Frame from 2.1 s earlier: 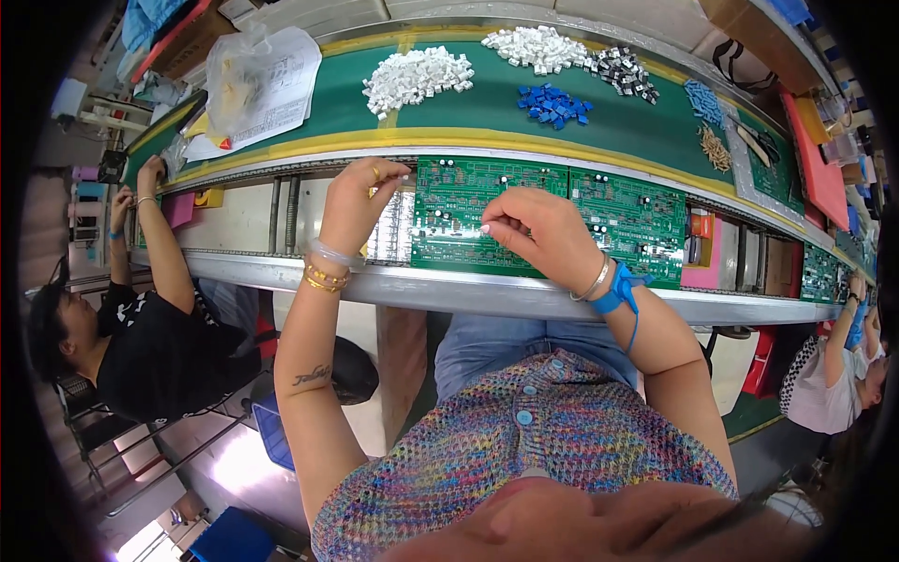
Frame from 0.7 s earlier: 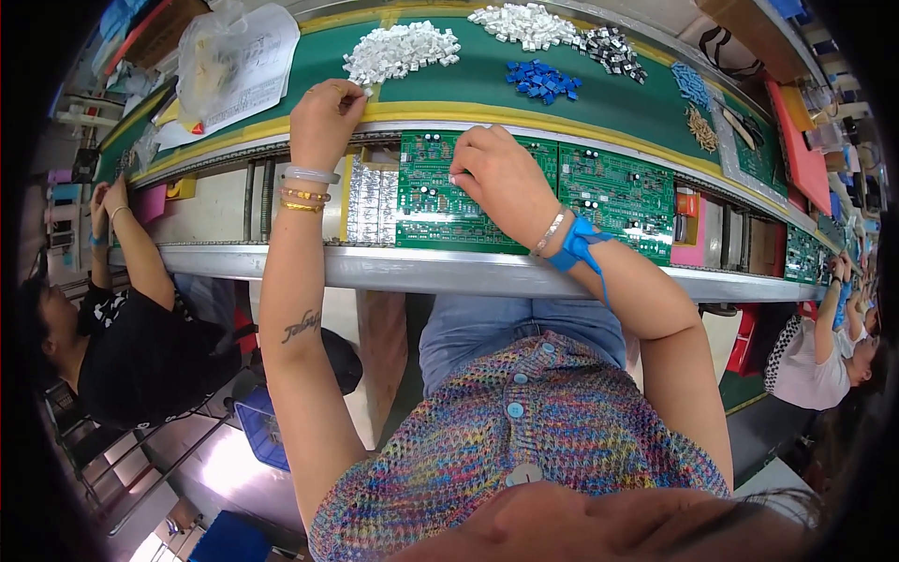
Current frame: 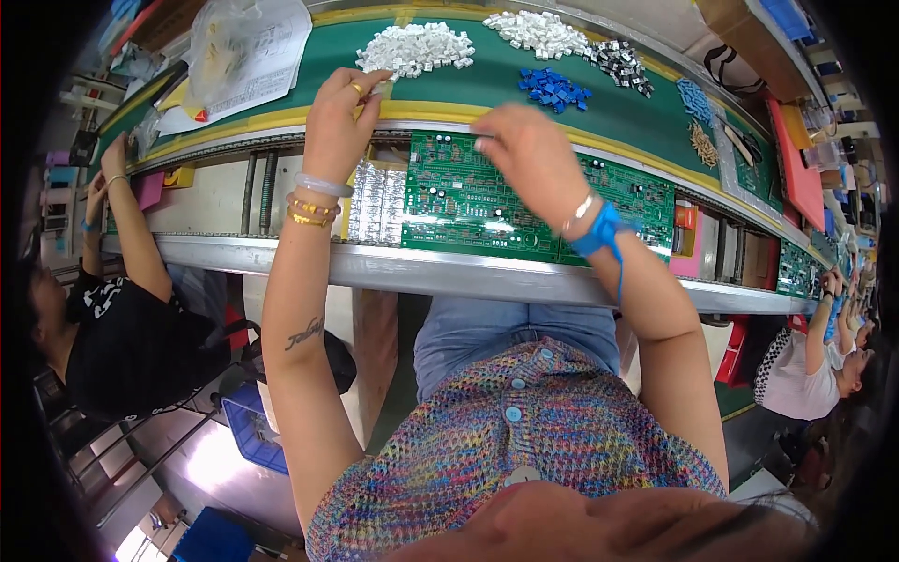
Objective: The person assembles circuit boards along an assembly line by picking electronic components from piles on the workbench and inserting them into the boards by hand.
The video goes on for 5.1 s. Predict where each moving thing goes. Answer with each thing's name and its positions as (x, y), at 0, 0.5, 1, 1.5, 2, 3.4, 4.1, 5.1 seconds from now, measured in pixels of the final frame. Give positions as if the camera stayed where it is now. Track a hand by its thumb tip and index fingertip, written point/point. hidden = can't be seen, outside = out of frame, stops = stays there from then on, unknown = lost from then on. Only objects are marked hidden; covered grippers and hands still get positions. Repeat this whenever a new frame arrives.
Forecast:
small white connector: (382, 84) (396, 176) (393, 176) hidden hidden hidden hidden hidden
left hand: (385, 96)/(388, 86) (406, 178)/(397, 170) (387, 188)/(394, 180) (424, 184)/(432, 175) (419, 186)/(423, 179) (380, 218)/(385, 202) (392, 213)/(392, 197) (381, 136)/(380, 126)
right hand: (482, 144)/(479, 138) (447, 64)/(452, 60) (523, 188)/(525, 178) (532, 184)/(524, 173) (526, 188)/(522, 173) (481, 243)/(480, 237) (480, 284)/(472, 273) (487, 325)/(481, 316)

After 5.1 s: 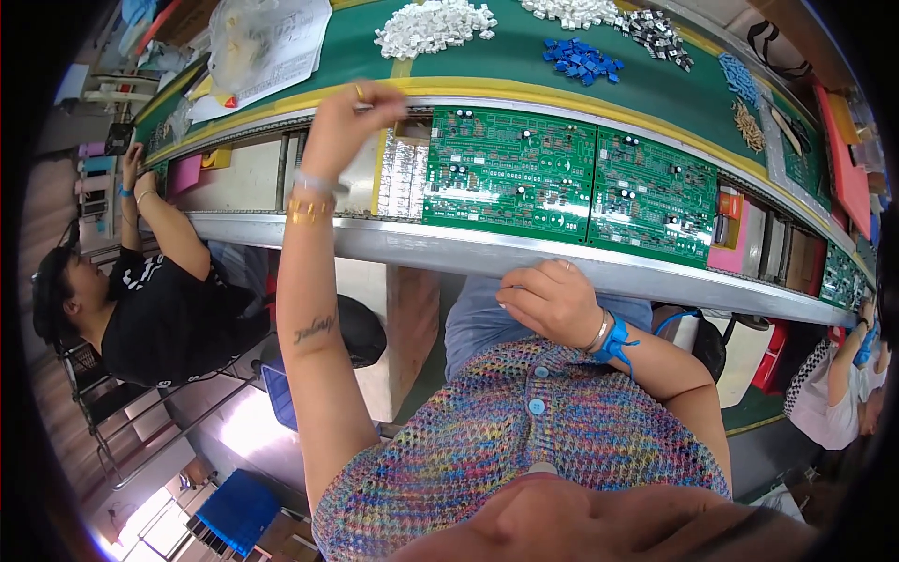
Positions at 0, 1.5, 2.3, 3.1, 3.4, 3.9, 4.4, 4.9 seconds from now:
left hand: (404, 114)/(403, 104) (443, 216)/(444, 207) (442, 220)/(446, 210) (475, 141)/(454, 140) (545, 38)/(533, 28) (551, 45)/(548, 38) (602, 172)/(609, 162) (610, 183)/(613, 173)
right hand: (510, 306)/(504, 297) (511, 303)/(506, 297) (508, 305)/(502, 297) (579, 27)/(575, 13) (578, 24)/(578, 15) (687, 171)/(687, 159) stops

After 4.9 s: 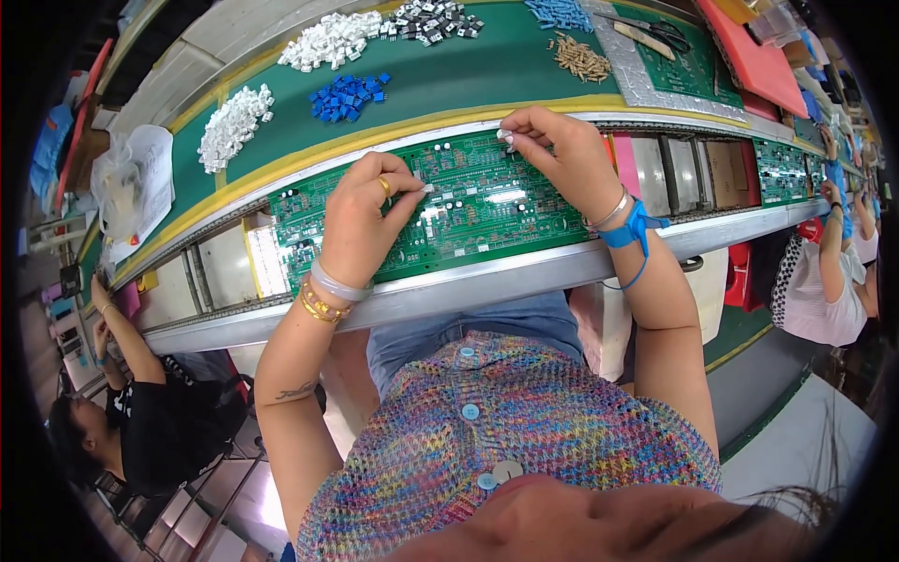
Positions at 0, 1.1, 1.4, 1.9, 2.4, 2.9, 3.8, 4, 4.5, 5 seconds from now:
small white connector: (427, 188) (370, 200) (350, 213) hidden hidden hidden hidden hidden hidden hidden
small white connector: hidden hidden hidden hidden hidden (279, 229) (301, 232) stops
small white connector: hidden hidden hidden hidden hidden hidden (370, 206) (350, 214) (348, 216) hidden
left hand: (420, 200)/(417, 189) (366, 212)/(367, 201) (345, 223)/(344, 213) (335, 78)/(326, 74) (322, 83)/(318, 77) (281, 240)/(280, 230) (297, 241)/(294, 233) (276, 243)/(276, 228) (275, 259)/(272, 247) (282, 194)/(280, 182)
right hand: (514, 140)/(510, 126) (517, 191)/(515, 181) (513, 192)/(512, 183) (397, 73)/(393, 63) (364, 58)/(371, 48) (372, 53)/(377, 47) (379, 204)/(371, 195) (361, 215)/(355, 207) (363, 219)/(356, 213) (381, 89)/(375, 77)

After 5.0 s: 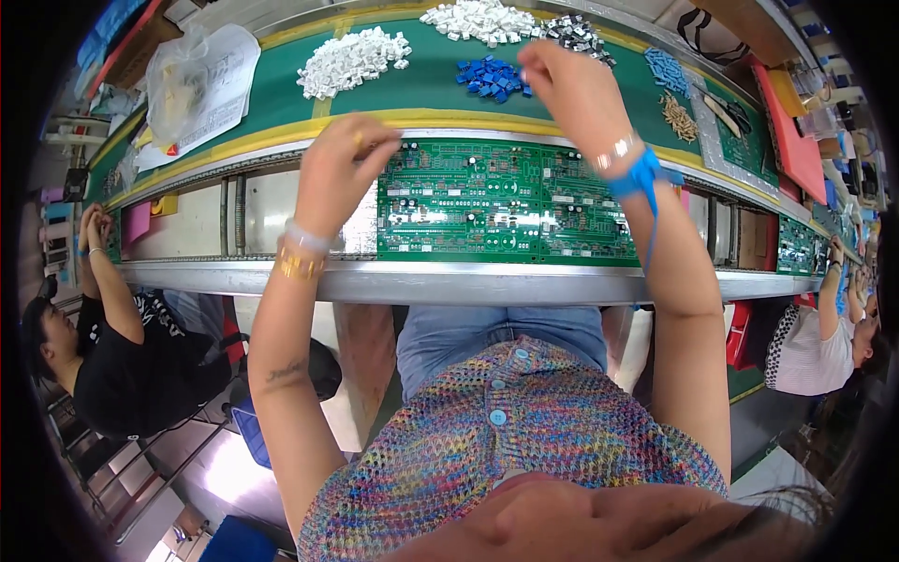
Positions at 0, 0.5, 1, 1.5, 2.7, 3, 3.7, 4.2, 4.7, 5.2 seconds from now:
small white connector: hidden hidden (481, 234) (458, 246) hidden hidden hidden hidden hidden hidden
small white connector: hidden hidden (399, 151) (368, 259) (394, 245) hidden hidden hidden hidden hidden
small white connector: hidden hidden hidden hidden hidden hidden hidden (618, 220) (598, 249) hidden
left hand: (394, 146)/(396, 133) (452, 43)/(450, 36) (396, 163)/(399, 148) (361, 266)/(364, 252) (387, 258)/(391, 246) (406, 147)/(403, 139) (458, 47)/(448, 40) (487, 221)/(494, 207) (514, 270)/(517, 261) (540, 256)/(542, 251)
right hand: (524, 85)/(519, 72) (493, 51)/(498, 45) (490, 242)/(488, 229) (465, 250)/(465, 245) (523, 250)/(522, 240) (536, 105)/(538, 98) (486, 45)/(494, 39) (619, 229)/(621, 215) (604, 262)/(607, 254) (617, 269)/(617, 260)

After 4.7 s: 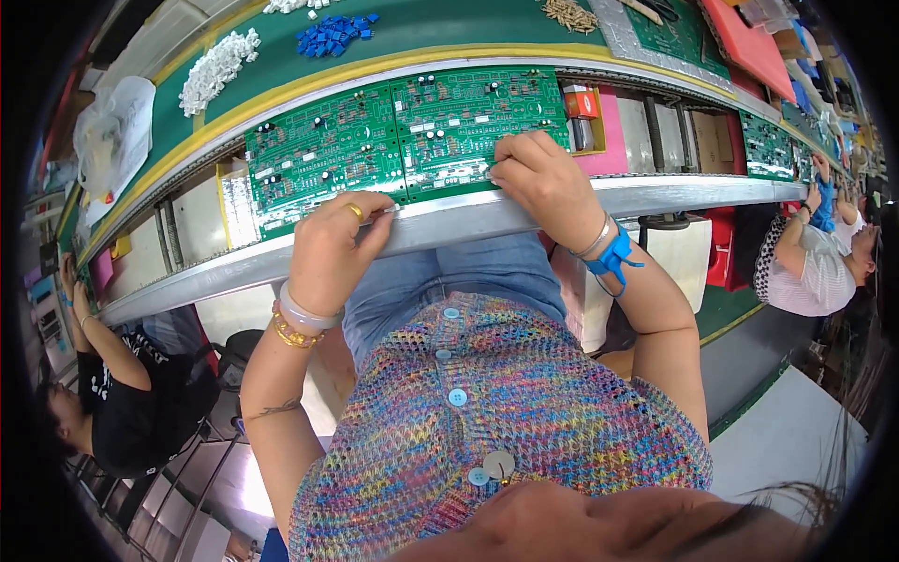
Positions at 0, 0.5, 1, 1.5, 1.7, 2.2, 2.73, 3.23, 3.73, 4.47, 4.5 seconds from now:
small blue component: hidden hidden hidden hidden hidden hidden (242, 178) (236, 167) (251, 161) stops
left hand: (389, 217)/(390, 207) (421, 196)/(419, 189) (337, 106)/(333, 95) (328, 62)/(324, 54) (319, 67)/(325, 55) (315, 92)/(328, 72) (245, 187)/(245, 169) (235, 179)/(235, 163) (252, 164)/(249, 154) (246, 161)/(240, 145) (253, 148)/(247, 134)
right hand: (506, 186)/(504, 176) (522, 191)/(516, 179) (480, 113)/(470, 94) (346, 57)/(365, 46) (364, 48)/(368, 41) (424, 110)/(422, 101) (422, 114)/(421, 104) (410, 31)/(407, 18) (402, 26)/(405, 25) (424, 75)/(425, 61) (423, 82)/(424, 68)

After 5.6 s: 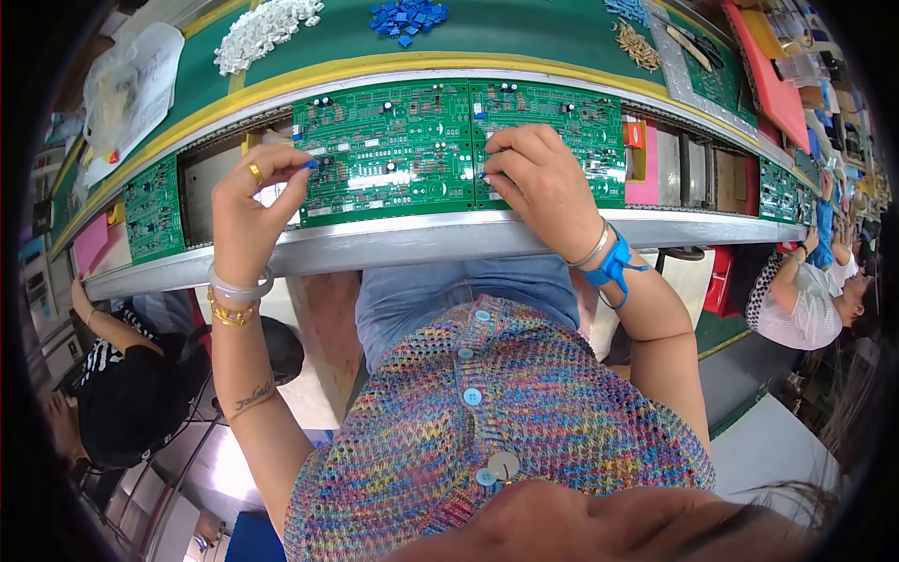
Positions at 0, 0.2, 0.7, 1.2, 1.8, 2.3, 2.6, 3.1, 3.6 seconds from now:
small blue component: (312, 164) (306, 181) (298, 185) (305, 192) (300, 195) (301, 194) hidden hidden hidden
small black component: hidden hidden hidden hidden hidden hidden hidden outside (520, 34)
left hand: (304, 173)/(307, 156) (298, 192)/(299, 177) (289, 195)/(287, 183) (295, 202)/(294, 191) (293, 202)/(291, 191) (292, 204)/(291, 188) (372, 118)/(374, 102) outside (521, 42)/(513, 29)
right hand: (497, 179)/(497, 170) (497, 181)/(496, 171) (497, 180)/(498, 170) (490, 248)/(491, 237) (482, 260)/(482, 252) (481, 258)/(481, 249) (467, 264)/(470, 256) (632, 107)/(633, 96) (606, 54)/(609, 46)

